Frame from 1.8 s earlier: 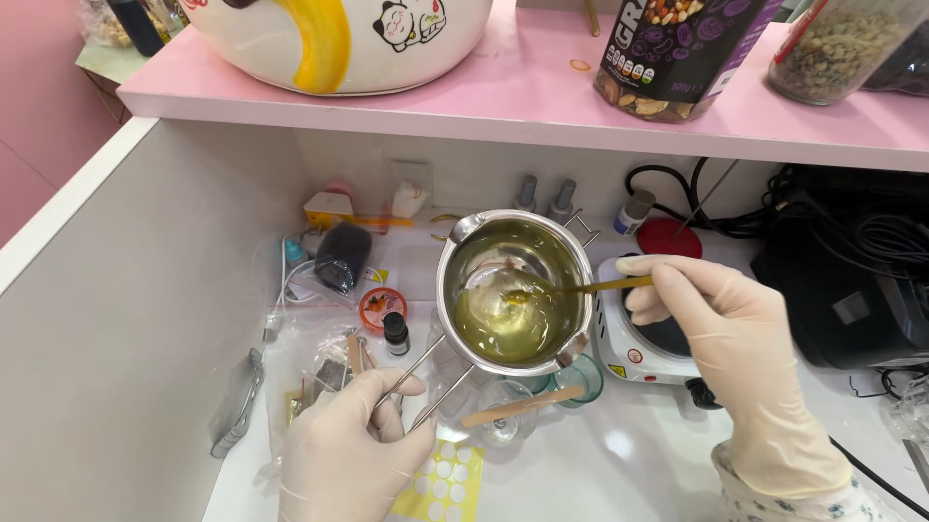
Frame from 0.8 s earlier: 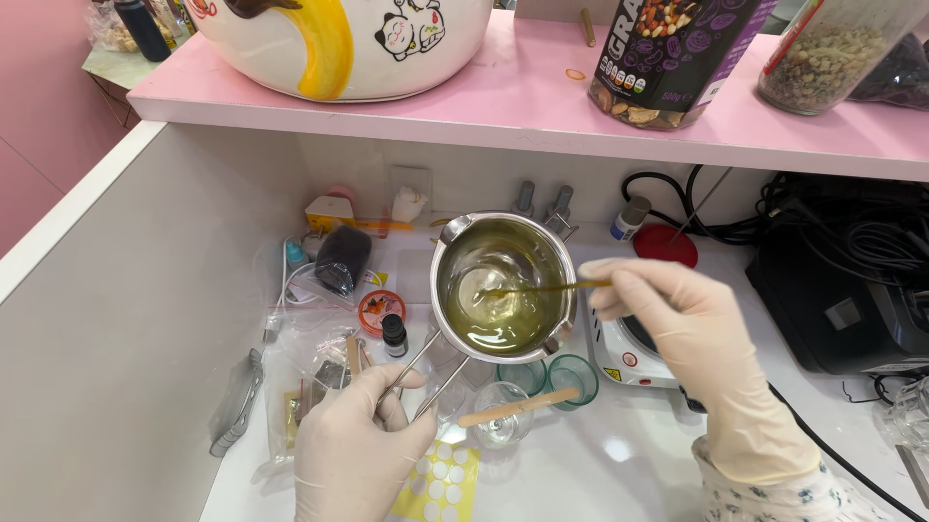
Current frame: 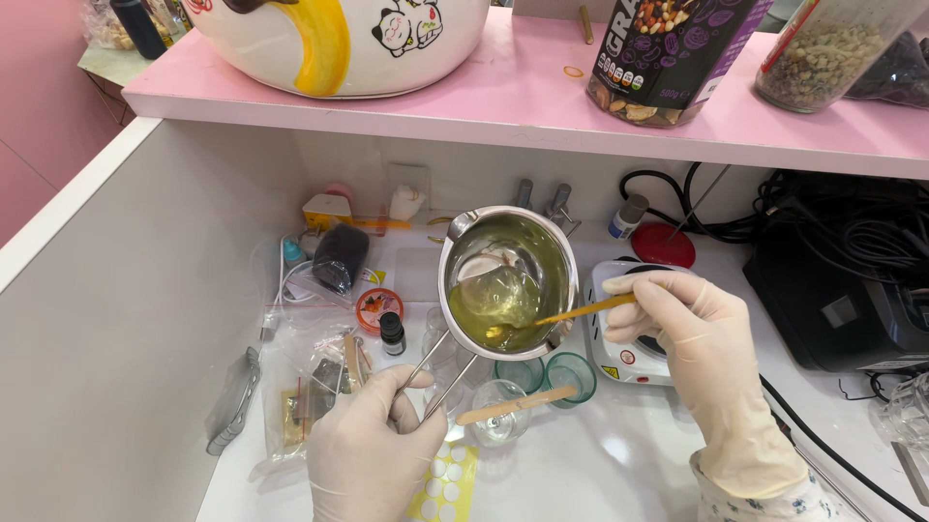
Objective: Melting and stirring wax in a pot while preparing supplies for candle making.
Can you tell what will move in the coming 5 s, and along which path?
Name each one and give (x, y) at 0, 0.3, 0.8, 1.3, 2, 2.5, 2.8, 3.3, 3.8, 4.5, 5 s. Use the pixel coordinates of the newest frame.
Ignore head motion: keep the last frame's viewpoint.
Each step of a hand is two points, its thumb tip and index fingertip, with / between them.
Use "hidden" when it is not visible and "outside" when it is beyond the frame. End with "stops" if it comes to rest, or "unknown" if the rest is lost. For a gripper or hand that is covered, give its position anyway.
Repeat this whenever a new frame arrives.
steel melting pot with wire handle: (508, 284) (507, 284) (510, 275) (517, 266) (494, 283) stops
long gold stirring spoon: (570, 315) (585, 280) (591, 278) (573, 307) (553, 310) (567, 314) (553, 309) (554, 320) (559, 327) (552, 332) (572, 312)
left hand: (429, 415)/(424, 382) (428, 415)/(423, 381) (423, 409)/(420, 371) (426, 385)/(426, 351) (398, 401)/(396, 368) (402, 408)/(400, 374) (402, 408)/(402, 373) (403, 410)/(401, 375) (402, 411)/(399, 375) stops
right hand: (645, 290)/(617, 284) (645, 285)/(624, 267) (663, 283)/(637, 265) (643, 295)/(614, 282) (624, 296)/(598, 283) (621, 316)/(603, 296) (620, 311)/(595, 296) (628, 314)/(599, 300) (612, 325)/(593, 307) (626, 324)/(598, 316) (621, 317)/(602, 301)

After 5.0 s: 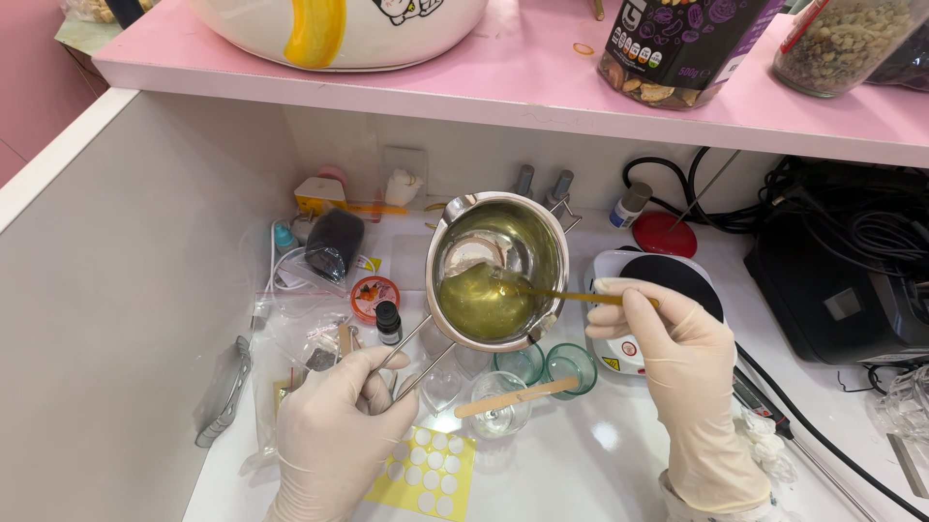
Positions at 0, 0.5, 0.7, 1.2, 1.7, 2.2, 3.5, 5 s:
steel melting pot with wire handle: (496, 271) (486, 278) (484, 280) (487, 286) stops
long gold stirring spoon: (576, 296) (558, 284) (557, 309) (569, 285) (562, 290) (545, 325) (558, 328) (553, 322)
left hand: (397, 399)/(396, 363) (393, 409)/(388, 370) (385, 411)/(384, 373) (382, 416)/(385, 377) (380, 418)/(381, 380) (383, 415)/(382, 378) stops
right hand: (627, 301)/(607, 285) (625, 297)/(603, 282) (622, 306)/(602, 295) (628, 303)/(609, 282) (631, 301)/(609, 286) (611, 315)/(589, 312) (616, 323)/(594, 316) (632, 326)/(606, 313)

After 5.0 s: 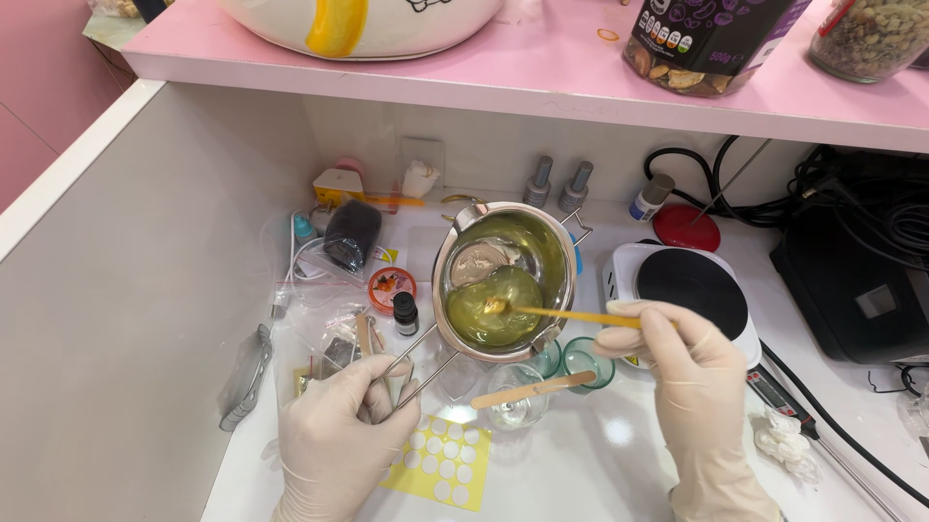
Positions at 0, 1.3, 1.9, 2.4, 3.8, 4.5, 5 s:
long gold stirring spoon: (569, 315) (568, 315) (560, 323) (561, 320) (552, 283) (602, 303) (573, 307)
left hand: (402, 400)/(399, 367) (405, 406)/(400, 370) (409, 409)/(407, 368) (412, 407)/(412, 370) (420, 411)/(422, 369) stops
right hand: (651, 319)/(624, 306) (620, 320)/(594, 301) (604, 325)/(582, 311) (600, 315)/(572, 308) (590, 317)/(567, 285) (636, 311)/(617, 296) (625, 304)/(605, 291)

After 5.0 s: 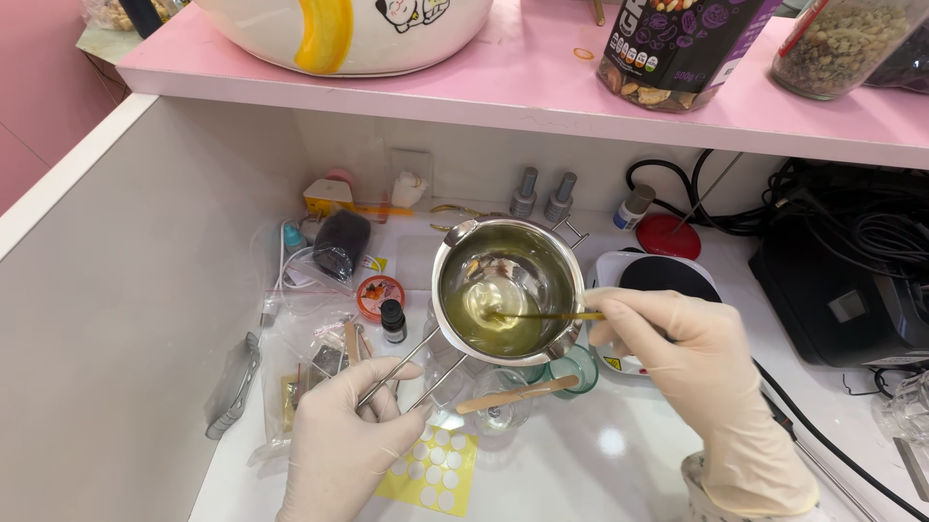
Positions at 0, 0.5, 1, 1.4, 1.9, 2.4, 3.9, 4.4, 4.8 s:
steel melting pot with wire handle: (508, 291) (504, 291) (514, 293) (512, 294) (515, 288) (503, 284) (484, 302) (476, 306) (470, 307)
long gold stirring spoon: (560, 316) (573, 293) (569, 280) (565, 308) (567, 267) (564, 295) (559, 308) (550, 339) (559, 308)
left hand: (415, 421)/(416, 377) (415, 419)/(415, 378) (423, 423)/(423, 377) (420, 423)/(419, 382) (422, 420)/(419, 379) (415, 419)/(409, 376) (374, 432)/(372, 390) (365, 434)/(367, 393) (358, 436)/(360, 395)
right hand: (610, 313)/(591, 300) (622, 295)/(607, 285) (593, 294)/(581, 273) (622, 277)/(588, 291) (611, 282)/(589, 268) (630, 288)/(601, 282) (618, 306)/(592, 299) (604, 324)/(578, 325) (604, 318)/(587, 306)

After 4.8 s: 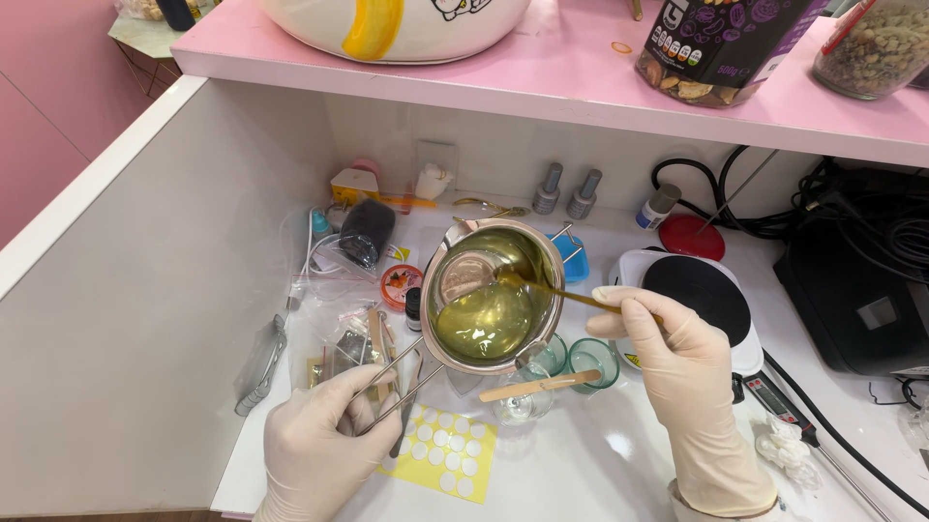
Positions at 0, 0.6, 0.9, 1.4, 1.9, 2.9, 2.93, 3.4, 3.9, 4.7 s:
steel melting pot with wire handle: (492, 294) (488, 295) (491, 296) (493, 296) (491, 295) (491, 293) (491, 293) (494, 294) (499, 292) (511, 293)
long gold stirring spoon: (581, 299) (567, 295) (566, 309) (567, 296) (559, 320) (567, 313) (566, 316) (570, 299) (584, 316) (589, 308)
left hand: (379, 414)/(383, 374) (381, 414)/(381, 372) (382, 411)/(385, 373) (382, 413)/(384, 373) (381, 415)/(382, 372) (384, 414)/(384, 373) (384, 414)/(384, 372) (386, 415)/(386, 370) (390, 415)/(387, 370) (398, 413)/(397, 370)
right hand: (625, 309)/(608, 298) (617, 309)/(600, 298) (613, 318)/(596, 307) (615, 311)/(597, 297) (617, 315)/(593, 312) (604, 322)/(588, 306) (605, 322)/(587, 309) (608, 326)/(595, 302) (638, 332)/(619, 319) (629, 342)/(619, 317)

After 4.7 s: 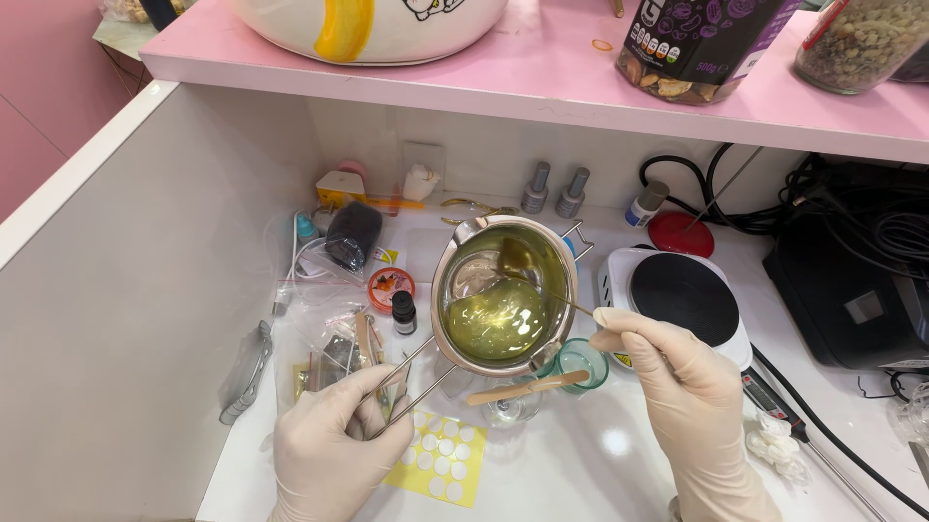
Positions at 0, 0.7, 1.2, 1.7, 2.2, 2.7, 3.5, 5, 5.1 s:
steel melting pot with wire handle: (504, 294) (505, 294) (504, 294) (509, 293) (548, 270) (662, 278) (720, 266) (721, 278) (721, 278)
long gold stirring spoon: (582, 309) (584, 314) (579, 306) (580, 317) (609, 318) (756, 302) (790, 294) (757, 302) (757, 302)
left hand: (391, 418)/(389, 375) (396, 414)/(391, 372) (395, 417)/(392, 372) (399, 414)/(395, 371) (438, 390)/(435, 345) (530, 342)/(539, 310) (597, 312)/(602, 292) (512, 436)/(481, 357) (511, 433)/(484, 361)
right hand: (623, 343)/(612, 318) (632, 342)/(615, 320) (642, 335)/(622, 316) (647, 338)/(622, 324) (680, 314)/(647, 309) (814, 295)/(774, 296) (847, 303)/(817, 283) (552, 404)/(538, 374) (548, 402)/(535, 372)

